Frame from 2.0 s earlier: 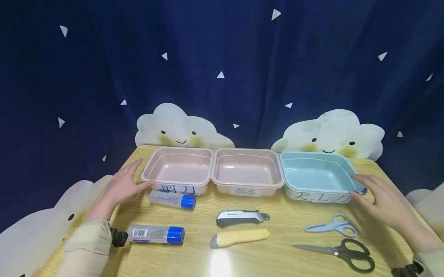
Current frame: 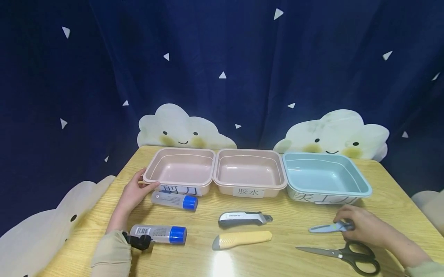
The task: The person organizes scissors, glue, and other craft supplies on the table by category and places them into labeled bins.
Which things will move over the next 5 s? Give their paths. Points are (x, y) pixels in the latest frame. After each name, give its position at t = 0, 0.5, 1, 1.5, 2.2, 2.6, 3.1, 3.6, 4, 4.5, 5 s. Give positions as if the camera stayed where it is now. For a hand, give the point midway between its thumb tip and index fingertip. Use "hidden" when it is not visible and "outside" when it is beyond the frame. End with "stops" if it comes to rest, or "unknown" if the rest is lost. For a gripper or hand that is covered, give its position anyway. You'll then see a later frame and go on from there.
small light blue scissors: (336, 227) (328, 221) (312, 218) (287, 203) (246, 179) (234, 177) (220, 174) (210, 173) (201, 174) (193, 172) (189, 171)
right hand: (339, 229) (330, 222) (317, 219) (291, 203) (249, 180) (237, 177) (223, 175) (214, 173) (205, 174) (198, 171) (193, 171)

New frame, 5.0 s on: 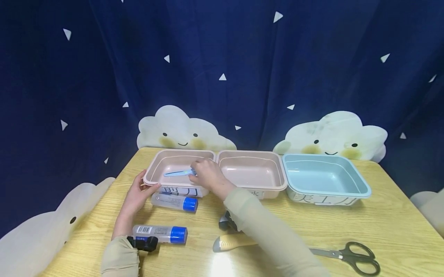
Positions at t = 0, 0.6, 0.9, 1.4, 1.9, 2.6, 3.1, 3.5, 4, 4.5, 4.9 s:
small light blue scissors: (189, 172) (192, 181) stops
right hand: (194, 172) (198, 173) (200, 173) (203, 172) (211, 174) (241, 180) (265, 188) (286, 197) (304, 214) (323, 231) (332, 250)

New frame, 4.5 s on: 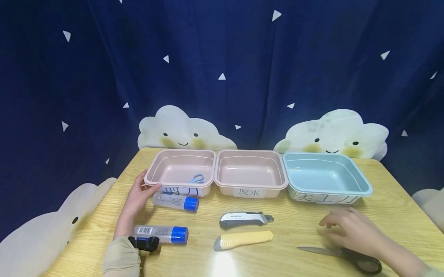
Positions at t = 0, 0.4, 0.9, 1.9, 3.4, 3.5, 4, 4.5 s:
black-handled scissors: (342, 253) (342, 253) (341, 253) (340, 248) (300, 207) (296, 205) (278, 191) (266, 184)
right hand: (324, 230) (333, 248) (340, 256) (338, 249) (298, 205) (296, 204) (281, 192) (266, 184)

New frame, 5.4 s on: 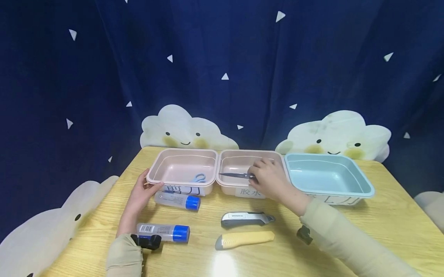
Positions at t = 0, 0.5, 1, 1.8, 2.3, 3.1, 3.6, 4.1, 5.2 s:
black-handled scissors: (253, 176) (234, 172) (220, 173) (208, 169) (201, 167) (192, 167) (190, 172) (194, 180) (198, 180)
right hand: (251, 177) (235, 174) (221, 174) (209, 170) (201, 168) (192, 167) (191, 171) (193, 172) (182, 195)

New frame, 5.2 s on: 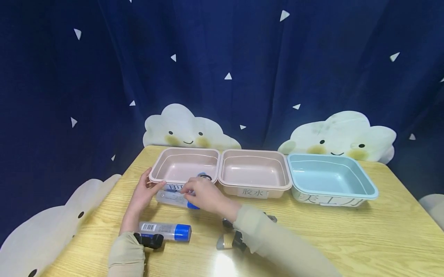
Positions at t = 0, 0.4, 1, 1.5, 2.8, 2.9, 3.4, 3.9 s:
clear glue bottle with blue cap: (178, 199) (178, 199) (179, 199) (180, 199) (190, 208) (192, 208) (203, 206) (215, 197)
right hand: (185, 194) (180, 208) (186, 202) (188, 199) (200, 206) (202, 206) (214, 203) (228, 194)

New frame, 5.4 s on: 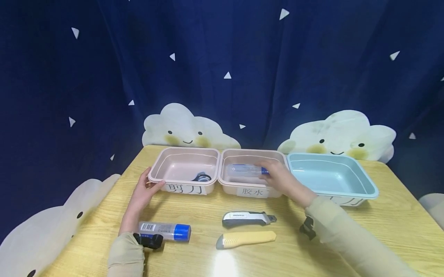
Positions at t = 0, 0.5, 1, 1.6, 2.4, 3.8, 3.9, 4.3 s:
clear glue bottle with blue cap: (165, 232) (165, 232) (165, 232) (165, 232) (165, 232) (165, 230) (165, 229) (173, 223)
right hand: (258, 170) (257, 171) (256, 172) (256, 171) (208, 198) (172, 234) (173, 232) (182, 224)

